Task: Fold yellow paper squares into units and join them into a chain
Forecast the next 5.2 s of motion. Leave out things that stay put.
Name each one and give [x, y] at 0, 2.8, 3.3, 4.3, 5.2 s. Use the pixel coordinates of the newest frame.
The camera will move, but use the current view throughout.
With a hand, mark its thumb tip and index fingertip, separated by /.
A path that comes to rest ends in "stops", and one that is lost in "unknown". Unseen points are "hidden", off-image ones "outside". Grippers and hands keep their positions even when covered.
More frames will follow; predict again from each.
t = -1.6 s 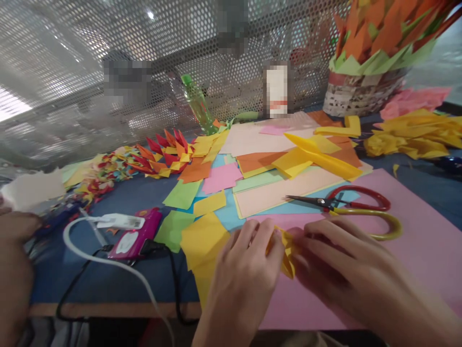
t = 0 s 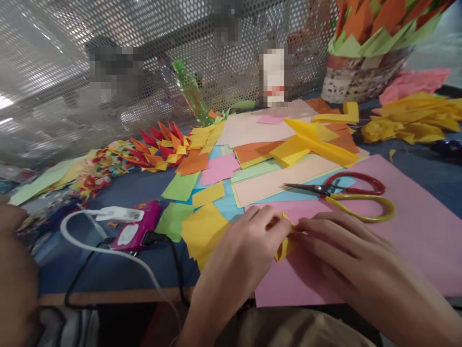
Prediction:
folded yellow paper square: [284, 239] [286, 249] [283, 246] [293, 266] [296, 263]
left hand: [279, 236]/[288, 233] [281, 222]/[283, 217] [266, 243]/[288, 235] [284, 250]/[294, 243] [291, 232]/[292, 242]

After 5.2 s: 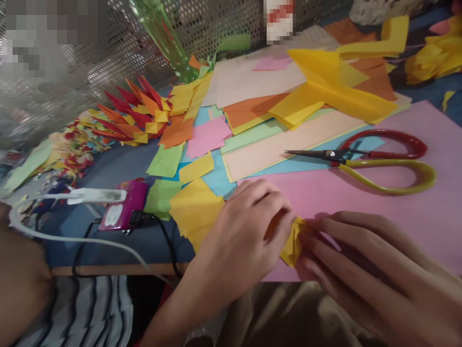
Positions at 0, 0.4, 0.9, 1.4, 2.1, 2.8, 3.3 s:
folded yellow paper square: [293, 241] [291, 240] [291, 241] [284, 235] [278, 223] [293, 245] [292, 248]
left hand: [290, 210]/[291, 220] [284, 208]/[286, 219] [288, 205]/[289, 218] [283, 204]/[280, 194] [269, 212]/[266, 209] [274, 238]/[279, 239] [281, 271]/[290, 252]
right hand: [319, 261]/[299, 246] [324, 263]/[295, 243] [320, 266]/[297, 242] [313, 254]/[303, 241] [293, 215]/[287, 202] [322, 225]/[308, 232] [348, 262]/[310, 256]

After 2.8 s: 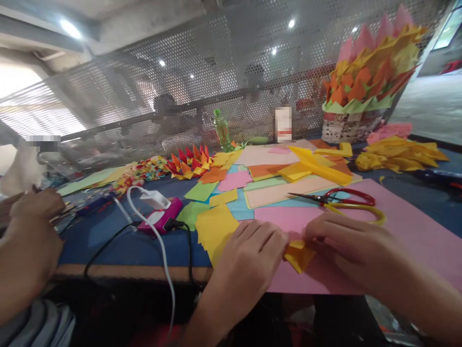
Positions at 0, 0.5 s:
left hand: [282, 245]/[286, 248] [288, 276]/[296, 262]
right hand: [317, 238]/[308, 241] [341, 268]/[311, 263]

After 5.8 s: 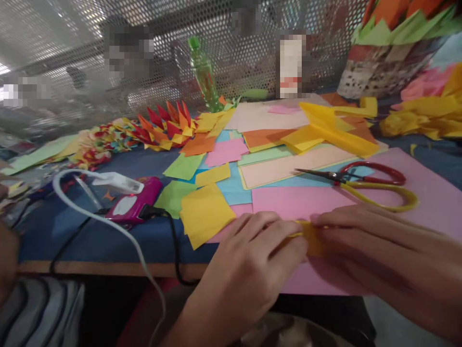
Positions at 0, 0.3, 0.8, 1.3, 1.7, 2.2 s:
folded yellow paper square: [309, 237] [310, 239] [309, 239] [288, 224] [284, 225] [287, 224]
left hand: [301, 256]/[305, 247] [300, 258]/[307, 250] [295, 258]/[301, 258] [270, 235]/[274, 235] [268, 237]/[273, 227] [261, 224]/[273, 210]
right hand: [347, 264]/[323, 244] [355, 258]/[328, 244] [349, 263]/[322, 243] [339, 249]/[319, 234] [318, 251]/[303, 237] [316, 246]/[302, 212]

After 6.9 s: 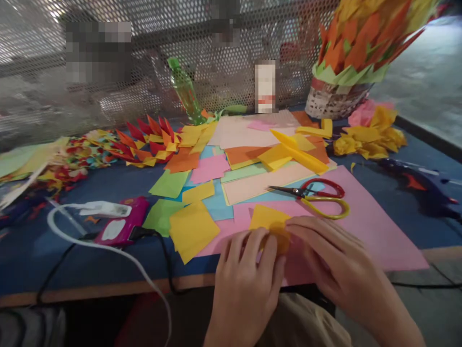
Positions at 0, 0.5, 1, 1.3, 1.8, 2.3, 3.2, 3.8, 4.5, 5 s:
folded yellow paper square: [270, 225] [273, 223] [272, 222] [268, 226] [277, 231] [282, 255] [281, 257] [268, 230] [275, 229] [274, 229]
left hand: [274, 253]/[275, 241] [268, 237]/[270, 240] [268, 229]/[270, 237] [264, 247]/[273, 240] [266, 236]/[275, 224] [273, 228]/[281, 226] [271, 246]/[280, 239] [272, 267]/[282, 251] [272, 236]/[270, 239] [270, 240]/[271, 243]
right hand: [306, 246]/[285, 232] [305, 266]/[283, 247] [295, 259]/[281, 252] [295, 258]/[283, 256] [295, 266]/[288, 257] [299, 253]/[291, 247] [298, 256]/[290, 241] [292, 250]/[282, 224] [300, 265]/[284, 253] [299, 263]/[284, 253]

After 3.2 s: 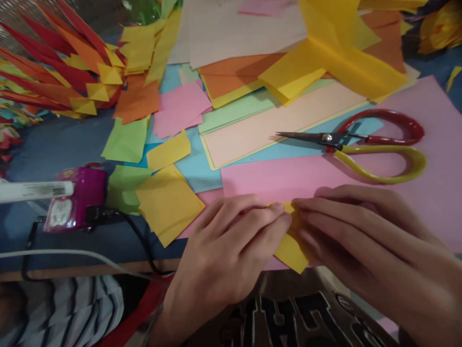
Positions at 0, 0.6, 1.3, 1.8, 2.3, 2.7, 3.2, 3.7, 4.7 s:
folded yellow paper square: [291, 241] [273, 204] [283, 200] [282, 200] [276, 205] [273, 213] [282, 203] [285, 201] [289, 200]
left hand: [278, 232]/[292, 218] [277, 253]/[294, 234] [278, 212]/[276, 215] [275, 216]/[277, 219] [261, 244]/[280, 227] [239, 244]/[264, 234] [263, 238]/[275, 209] [282, 229]/[284, 217] [281, 240]/[289, 218]
right hand: [313, 231]/[305, 218] [307, 228]/[296, 197] [314, 244]/[295, 234] [314, 242]/[295, 234] [322, 244]/[300, 238] [324, 238]/[299, 240] [325, 222]/[300, 200] [307, 206]/[298, 199] [328, 242]/[297, 226]

